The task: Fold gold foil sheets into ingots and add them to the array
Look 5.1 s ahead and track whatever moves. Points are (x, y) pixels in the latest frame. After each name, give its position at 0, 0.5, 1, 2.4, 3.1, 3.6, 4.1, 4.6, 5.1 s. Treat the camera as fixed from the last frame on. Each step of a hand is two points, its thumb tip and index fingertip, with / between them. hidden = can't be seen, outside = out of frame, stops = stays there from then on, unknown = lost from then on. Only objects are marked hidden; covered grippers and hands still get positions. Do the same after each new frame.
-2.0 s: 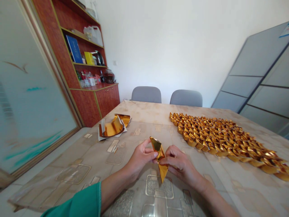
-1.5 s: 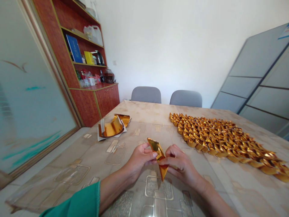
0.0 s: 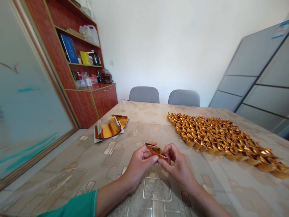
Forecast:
folded gold foil ingot: (156, 151) (156, 150) (154, 150) (149, 145) (156, 147) (157, 149) (156, 153) (152, 150) (156, 159)
left hand: (161, 157)/(157, 146) (160, 156)/(158, 150) (159, 155)/(157, 149) (154, 150)/(152, 144) (153, 149)/(155, 149) (153, 150)/(156, 150) (153, 154)/(154, 157) (151, 147)/(148, 148) (154, 155)/(153, 152)
right hand: (159, 159)/(165, 156) (160, 157)/(167, 160) (161, 154)/(166, 160) (155, 153)/(160, 160) (159, 150)/(163, 156) (163, 145)/(164, 157) (158, 153)/(157, 155) (165, 148)/(161, 141) (158, 162)/(153, 161)

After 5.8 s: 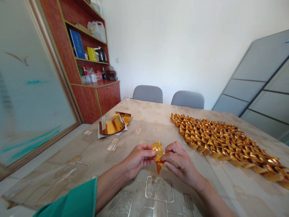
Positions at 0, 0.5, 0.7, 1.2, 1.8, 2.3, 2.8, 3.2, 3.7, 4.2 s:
folded gold foil ingot: (158, 155) (161, 149) stops
left hand: (158, 155)/(153, 152) (160, 149)/(155, 152) (160, 149)/(155, 152) (160, 149)/(155, 152) (162, 151)/(158, 154) (162, 151)/(159, 154) (162, 152)/(158, 153) (161, 150)/(162, 148) (163, 152)/(163, 152) (160, 148)/(158, 149)
right hand: (163, 163)/(159, 163) (163, 154)/(164, 161) (162, 159)/(162, 158) (163, 157)/(165, 162) (164, 152)/(165, 158) (165, 151)/(167, 158) (163, 152)/(166, 159) (166, 151)/(167, 159) (163, 152)/(165, 159) (163, 155)/(162, 151)

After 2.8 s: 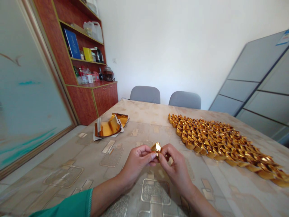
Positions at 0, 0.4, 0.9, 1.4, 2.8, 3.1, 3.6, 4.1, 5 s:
folded gold foil ingot: (157, 149) (157, 149) (157, 150) (156, 149) (158, 156) (159, 156) (158, 156) (158, 155) (157, 153)
left hand: (159, 153)/(154, 155) (157, 151)/(159, 150) (160, 153)/(159, 153) (156, 150)/(154, 150) (159, 156)/(158, 157) (158, 157)/(157, 159) (158, 155)/(156, 157) stops
right hand: (159, 154)/(162, 161) (162, 153)/(163, 160) (160, 153)/(162, 161) (159, 156)/(158, 152) (163, 164)/(166, 165) (163, 161)/(166, 164) (162, 159)/(165, 164) (160, 157)/(163, 160) (160, 155)/(163, 160)

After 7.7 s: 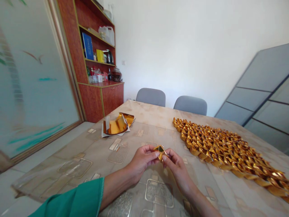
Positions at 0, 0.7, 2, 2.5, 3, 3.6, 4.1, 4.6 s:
folded gold foil ingot: (160, 152) (162, 154) (166, 154) (165, 159) (166, 168) (167, 169) (166, 168) (163, 164)
right hand: (163, 155)/(164, 161) (163, 155)/(165, 162) (164, 156)/(165, 162) (171, 152)/(162, 161) (169, 159)/(169, 168) (171, 162)/(168, 167) (169, 160)/(169, 167) (169, 158)/(168, 165)

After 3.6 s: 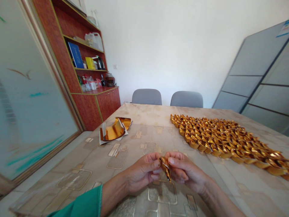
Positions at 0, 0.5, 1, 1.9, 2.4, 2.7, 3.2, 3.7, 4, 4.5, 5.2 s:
folded gold foil ingot: (165, 167) (164, 166) (161, 162) (160, 164) (161, 164) (161, 160) (161, 161) (162, 163) (164, 159) (164, 162) (162, 161)
left hand: (161, 164)/(162, 165) (161, 162)/(162, 158) (162, 160)/(160, 153) (162, 161)/(160, 155) (164, 165)/(162, 155) (160, 157)/(161, 152) (160, 158)/(159, 153) (160, 161)/(161, 154) (159, 159)/(161, 152) (161, 164)/(162, 157) (160, 159)/(159, 155)

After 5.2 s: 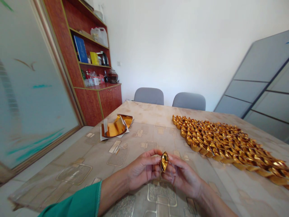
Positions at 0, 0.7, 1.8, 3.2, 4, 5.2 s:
folded gold foil ingot: (164, 162) (160, 163) (160, 162) (160, 161) (162, 160) (210, 157)
left hand: (162, 160)/(161, 155) (163, 160)/(160, 160) (162, 160)/(160, 156) (162, 157)/(164, 155) (164, 158)/(164, 156) (158, 152)/(158, 148)
right hand: (168, 157)/(167, 163) (165, 159)/(164, 165) (165, 163)/(164, 163) (164, 160)/(161, 160) (166, 156)/(162, 162) (216, 162)/(211, 155)

